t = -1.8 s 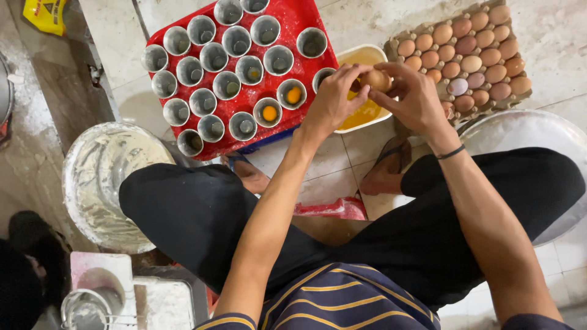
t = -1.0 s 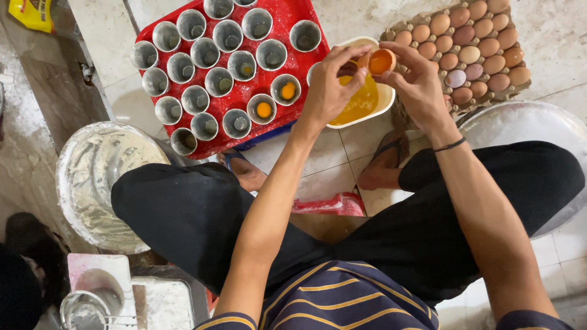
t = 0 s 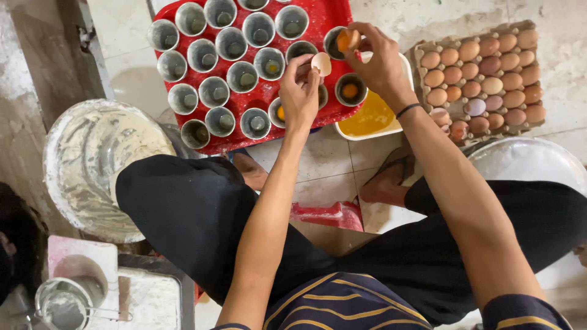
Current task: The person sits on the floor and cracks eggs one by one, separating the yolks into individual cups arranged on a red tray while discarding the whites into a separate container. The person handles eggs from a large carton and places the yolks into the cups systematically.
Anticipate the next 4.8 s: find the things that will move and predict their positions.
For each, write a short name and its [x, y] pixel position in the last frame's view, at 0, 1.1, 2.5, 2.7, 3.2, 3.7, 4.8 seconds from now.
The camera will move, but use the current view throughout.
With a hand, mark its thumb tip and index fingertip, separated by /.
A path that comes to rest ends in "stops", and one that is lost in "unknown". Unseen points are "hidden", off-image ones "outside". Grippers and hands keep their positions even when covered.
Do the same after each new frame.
brown egg: [348, 40] hidden [461, 107] stops
brown egg: [437, 96] [437, 96] [419, 106] [423, 99] [431, 87] [451, 85] [450, 77]
left hand: [313, 69]/[315, 57] [392, 116]/[398, 108] [406, 112]/[421, 92] [415, 110]/[425, 84] [418, 97]/[430, 74] [431, 80]/[432, 64] [401, 115]/[425, 77]
right hand: [350, 52]/[348, 30] [452, 99]/[449, 102] [420, 97]/[410, 96] [429, 94]/[424, 87] [423, 99]/[433, 68] [441, 92]/[445, 66] [441, 86]/[448, 62]

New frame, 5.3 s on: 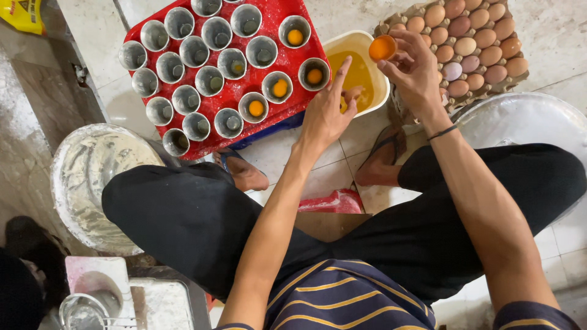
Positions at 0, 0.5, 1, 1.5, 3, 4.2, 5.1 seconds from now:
brown egg: [382, 48] [363, 53] [249, 53] [251, 52] [412, 46] [408, 67] hidden
brown egg: [427, 61] [427, 61] [427, 61] [427, 61] hidden [386, 95] [373, 74]
left hand: [353, 98]/[349, 55] [327, 85]/[312, 60] [212, 72]/[201, 61] [206, 72]/[192, 57] [388, 58]/[380, 41] [338, 117]/[341, 108] [366, 83]/[367, 61]
right hand: [377, 58]/[387, 36] [360, 65]/[368, 42] [254, 64]/[253, 41] [263, 62]/[253, 39] [414, 57]/[418, 42] [380, 101]/[379, 84] [371, 88]/[373, 63]

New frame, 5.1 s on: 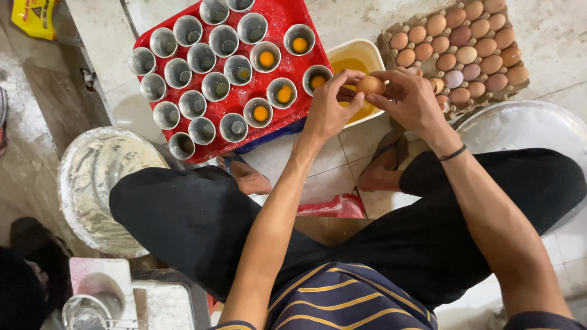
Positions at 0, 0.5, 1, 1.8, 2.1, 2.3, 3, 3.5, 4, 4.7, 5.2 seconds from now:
brown egg: [371, 85] [375, 82] [373, 75] [384, 66] [384, 65] [383, 65] [383, 65] [359, 64] [240, 25] [249, 5] [385, 60]
left hand: [364, 94]/[365, 73] [366, 92]/[370, 79] [365, 86]/[372, 62] [350, 93]/[347, 73] [364, 84]/[361, 69] [366, 83]/[360, 72] [371, 118]/[375, 76] [310, 95]/[305, 83] [231, 93]/[223, 88] [241, 69]/[233, 66] [376, 81]/[370, 51]
right hand: [368, 99]/[371, 76] [372, 90]/[371, 72] [376, 81]/[379, 63] [384, 75]/[390, 56] [384, 74]/[391, 55] [383, 76]/[390, 56] [380, 72]/[390, 56] [358, 73]/[365, 56] [245, 34]/[246, 16] [251, 14]/[260, 6] [386, 70]/[390, 57]

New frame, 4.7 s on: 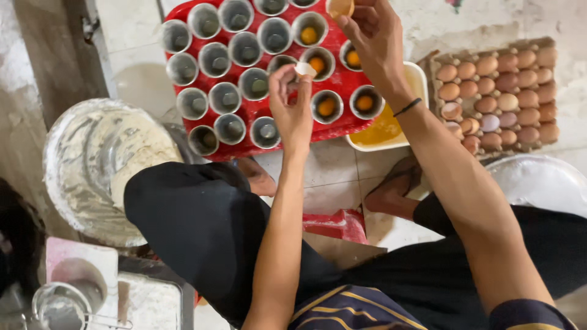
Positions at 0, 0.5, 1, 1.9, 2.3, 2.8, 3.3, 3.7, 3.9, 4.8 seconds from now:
brown egg: [339, 7] [454, 95] [464, 99] [477, 103] stops
brown egg: [449, 92] [449, 92] [441, 105] [426, 132] [428, 134] [430, 132] [443, 129] [445, 115] [450, 117] [462, 114]
left hand: [307, 76]/[295, 68] [446, 119]/[450, 86] [399, 158]/[412, 144] [382, 146]/[392, 130] [393, 146]/[404, 131] [406, 139]/[418, 124] [436, 137]/[450, 114] [430, 126]/[443, 105] [436, 128]/[450, 107] [449, 124]/[463, 104]
right hand: [339, 18]/[348, 10] [454, 106]/[460, 94] [444, 91]/[450, 85] [418, 137]/[425, 120] [418, 139]/[422, 123] [420, 139]/[422, 125] [450, 118]/[439, 116] [441, 131]/[450, 101] [445, 132]/[454, 104] [463, 132]/[470, 101]

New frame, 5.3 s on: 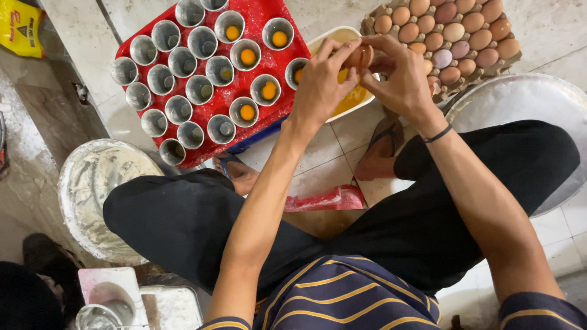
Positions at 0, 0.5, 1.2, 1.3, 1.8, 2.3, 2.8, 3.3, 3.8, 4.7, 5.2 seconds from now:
brown egg: [359, 57] [360, 55] [363, 57] [363, 56] [367, 53] [369, 53] [369, 57] [372, 58] [374, 52] [359, 52] [235, 45]
left hand: [356, 70]/[358, 37] [353, 65]/[358, 40] [350, 63]/[358, 41] [346, 63]/[356, 43] [330, 69]/[332, 50] [338, 91]/[336, 70] [356, 96]/[354, 46] [362, 100]/[357, 54] [365, 103]/[359, 61] [346, 120]/[335, 89] [340, 133]/[334, 101]
right hand: [361, 68]/[358, 42] [365, 65]/[356, 43] [364, 58]/[358, 44] [369, 57]/[360, 45] [378, 58]/[365, 44] [377, 57]/[362, 43] [381, 57]/[360, 46] [380, 55]/[372, 49] [384, 47]/[380, 41] [372, 44]/[357, 44] [234, 35]/[227, 33]

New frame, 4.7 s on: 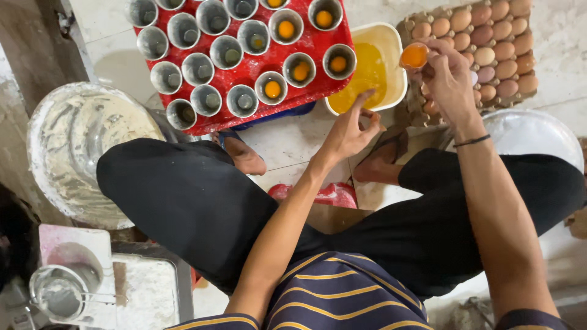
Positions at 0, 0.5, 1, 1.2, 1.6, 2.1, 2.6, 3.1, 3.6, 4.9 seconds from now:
brown egg: [414, 56] [290, 14] [250, 31] [257, 19] [352, 38] [448, 53] [426, 49] stops
brown egg: [445, 43] [445, 43] [445, 43] [445, 43] [445, 43] [445, 43] [445, 43] [445, 48] [406, 79] [406, 73]
left hand: [379, 121]/[377, 87] [369, 133]/[368, 99] [365, 133]/[359, 127] [360, 126]/[360, 116] [331, 56]/[325, 39] [412, 76]/[406, 54] [367, 124]/[374, 101] [356, 119]/[361, 98] [352, 116]/[357, 97] [395, 87]/[408, 59]
right hand: [432, 51]/[415, 47] [299, 3]/outside [246, 32]/[238, 20] [263, 17]/[253, 5] [367, 40]/[355, 33] [461, 51]/[454, 51] [437, 49]/[450, 32] [430, 45]/[452, 39] [401, 86]/[399, 80] [402, 86]/[410, 59]

